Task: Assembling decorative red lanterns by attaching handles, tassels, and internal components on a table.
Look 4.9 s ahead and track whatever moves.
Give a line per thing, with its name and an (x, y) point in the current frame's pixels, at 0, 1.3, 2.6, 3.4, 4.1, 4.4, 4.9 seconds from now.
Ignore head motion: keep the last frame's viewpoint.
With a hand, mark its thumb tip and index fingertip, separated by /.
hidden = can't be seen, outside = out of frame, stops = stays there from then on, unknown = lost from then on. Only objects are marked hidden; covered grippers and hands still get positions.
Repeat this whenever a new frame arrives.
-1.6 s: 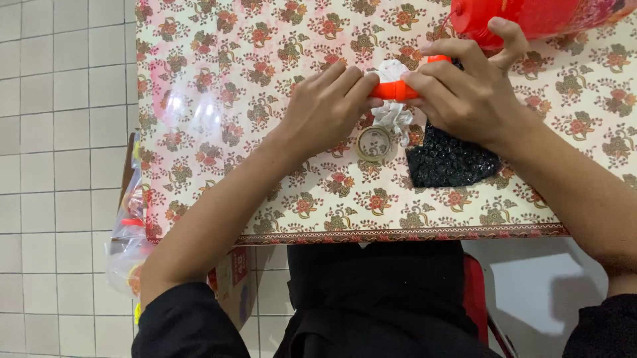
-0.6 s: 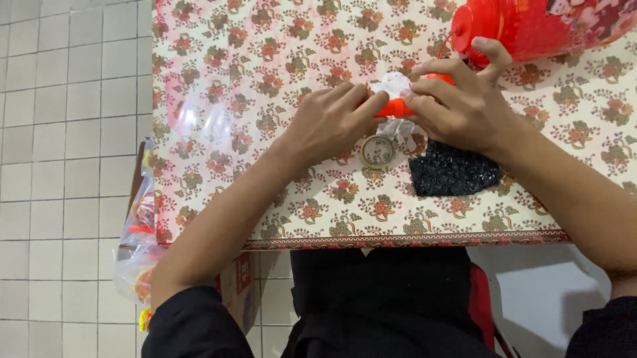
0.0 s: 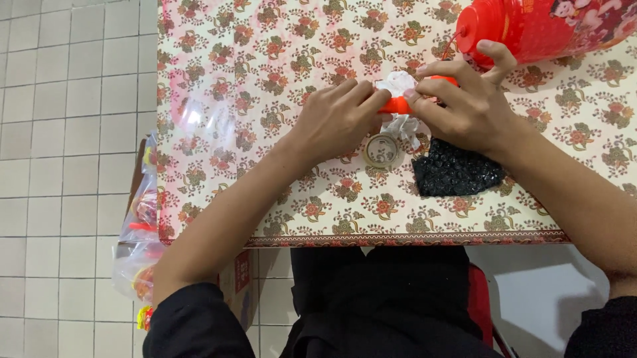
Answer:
orange handle battery tube: (385, 105) (372, 108) (355, 90) (351, 90) (355, 65) (361, 76) (370, 88)
blue and white battery: hidden hidden hidden hidden (406, 142) (396, 150) (387, 146)
left hand: (392, 114)/(384, 99) (382, 113)/(385, 103) (391, 92)/(401, 99) (386, 96)/(401, 104) (367, 74)/(351, 62) (376, 85)/(355, 80) (384, 99)/(379, 77)
right hand: (407, 88)/(421, 107) (393, 115)/(403, 85) (397, 127)/(406, 111) (393, 131)/(404, 118) (415, 140)/(416, 133) (399, 145)/(405, 138) (402, 99)/(408, 85)

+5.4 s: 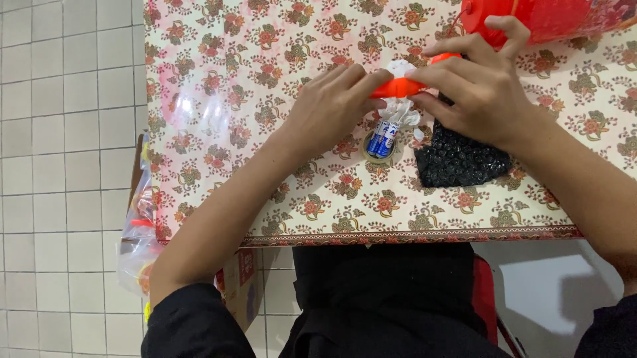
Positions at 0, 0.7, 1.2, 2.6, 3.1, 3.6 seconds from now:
left hand: (384, 100)/(387, 78) (387, 107)/(398, 76) (389, 106)/(390, 72) (389, 101)/(374, 84) stops

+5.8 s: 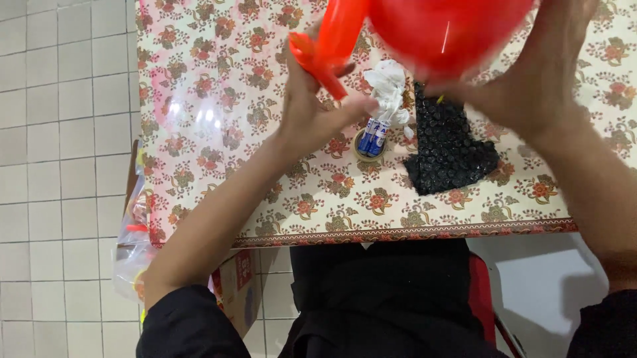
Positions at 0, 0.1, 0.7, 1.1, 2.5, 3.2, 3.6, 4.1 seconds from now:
red decorated lantern with yellow tassel: (448, 25) (430, 59) (305, 30) (309, 57) (311, 39) (340, 60) (296, 57) (312, 52)
orange lantern handle stem: (304, 50) (309, 58) (202, 10) hidden (263, 23) (275, 23) (269, 23) (261, 23)
crumpled white tissue: (388, 93) (388, 93) (386, 93) (425, 41) (309, 105) (296, 83) (288, 69) (308, 54)
left hand: (373, 105)/(341, 35) (384, 126)/(364, 53) (227, 26)/outside (245, 29)/(306, 8) (280, 30)/(290, 1) (297, 53)/(311, 24) (244, 24)/(306, 24) (265, 43)/(293, 11)
right hand: (405, 87)/outside (401, 74)/outside (389, 109)/(378, 84) (440, 35)/(429, 26) (298, 123)/(265, 32) unknown

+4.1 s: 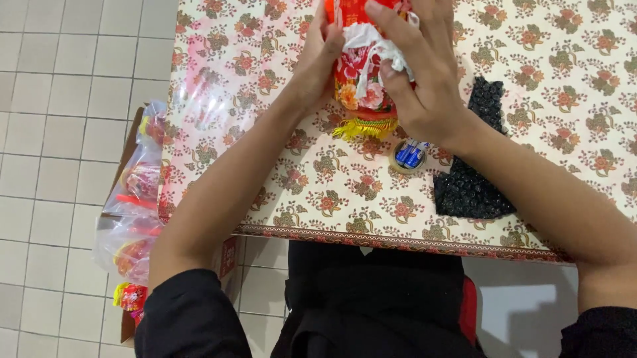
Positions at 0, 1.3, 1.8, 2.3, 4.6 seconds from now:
red decorated lantern with yellow tassel: (370, 50) (367, 60) (386, 50) (388, 65) (373, 70)
orange lantern handle stem: (329, 10) (339, 13) (341, 12) (354, 13) (348, 15)
crumpled white tissue: (376, 50) (381, 64) (367, 127) (465, 30) (387, 25)
left hand: (339, 30)/(358, 5) (352, 33)/(358, 6) (352, 29)/outside (356, 39)/outside (352, 32)/(375, 11)
right hand: (380, 58)/(372, 6) (389, 54)/(377, 29) (363, 100)/(339, 103) (436, 21)/(415, 18) (395, 21)/(385, 2)

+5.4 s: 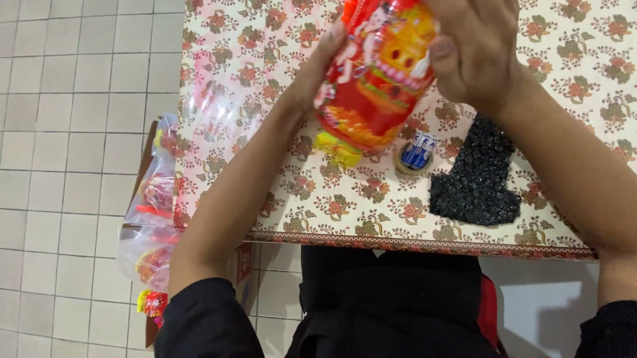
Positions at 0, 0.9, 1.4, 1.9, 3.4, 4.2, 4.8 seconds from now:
red decorated lantern with yellow tassel: (386, 65) (389, 62) (381, 54) (377, 75) (385, 60) (394, 27) outside
orange lantern handle stem: (349, 12) (350, 18) (337, 13) (350, 17) hidden (333, 37) hidden
crumpled white tissue: hidden hidden hidden (436, 48) hidden (385, 107) (381, 54)
left hand: (343, 36)/(367, 42) (333, 32)/(393, 39) (336, 39)/(375, 47) (328, 54)/(378, 49) (315, 38)/(378, 50) (357, 37)/(359, 44) (287, 7)/outside

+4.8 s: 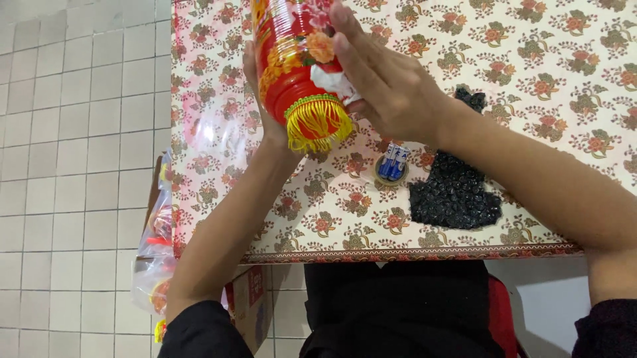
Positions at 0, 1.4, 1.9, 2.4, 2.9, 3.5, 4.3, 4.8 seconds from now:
red decorated lantern with yellow tassel: (301, 35) (323, 50) (345, 52) (387, 46) (350, 56) (332, 37) (326, 44) (355, 56)
orange handle battery tube: hidden (317, 110) (317, 116) hidden hidden (323, 112) (319, 113) (338, 128)
orange lantern handle stem: hidden (278, 57) (285, 57) (342, 98) (288, 68) (276, 59) (261, 57) (294, 70)
crumpled white tissue: (335, 84) (331, 85) (361, 31) (386, 36) (407, 40) (425, 47) (444, 55) (444, 55)
left hand: (249, 52)/(297, 27) (311, 52)/(329, 46) (324, 63)/(334, 54) (387, 101)/(323, 32) (335, 72)/(326, 48) (297, 52)/(324, 43) (275, 55)/(315, 37) (310, 66)/(345, 57)
right hand: (340, 74)/(348, 45) (334, 101)/(317, 45) (370, 38)/outside (446, 21)/(424, 11) outside (422, 77)/(415, 57) (398, 114)/(404, 121) (398, 132)/(394, 144)

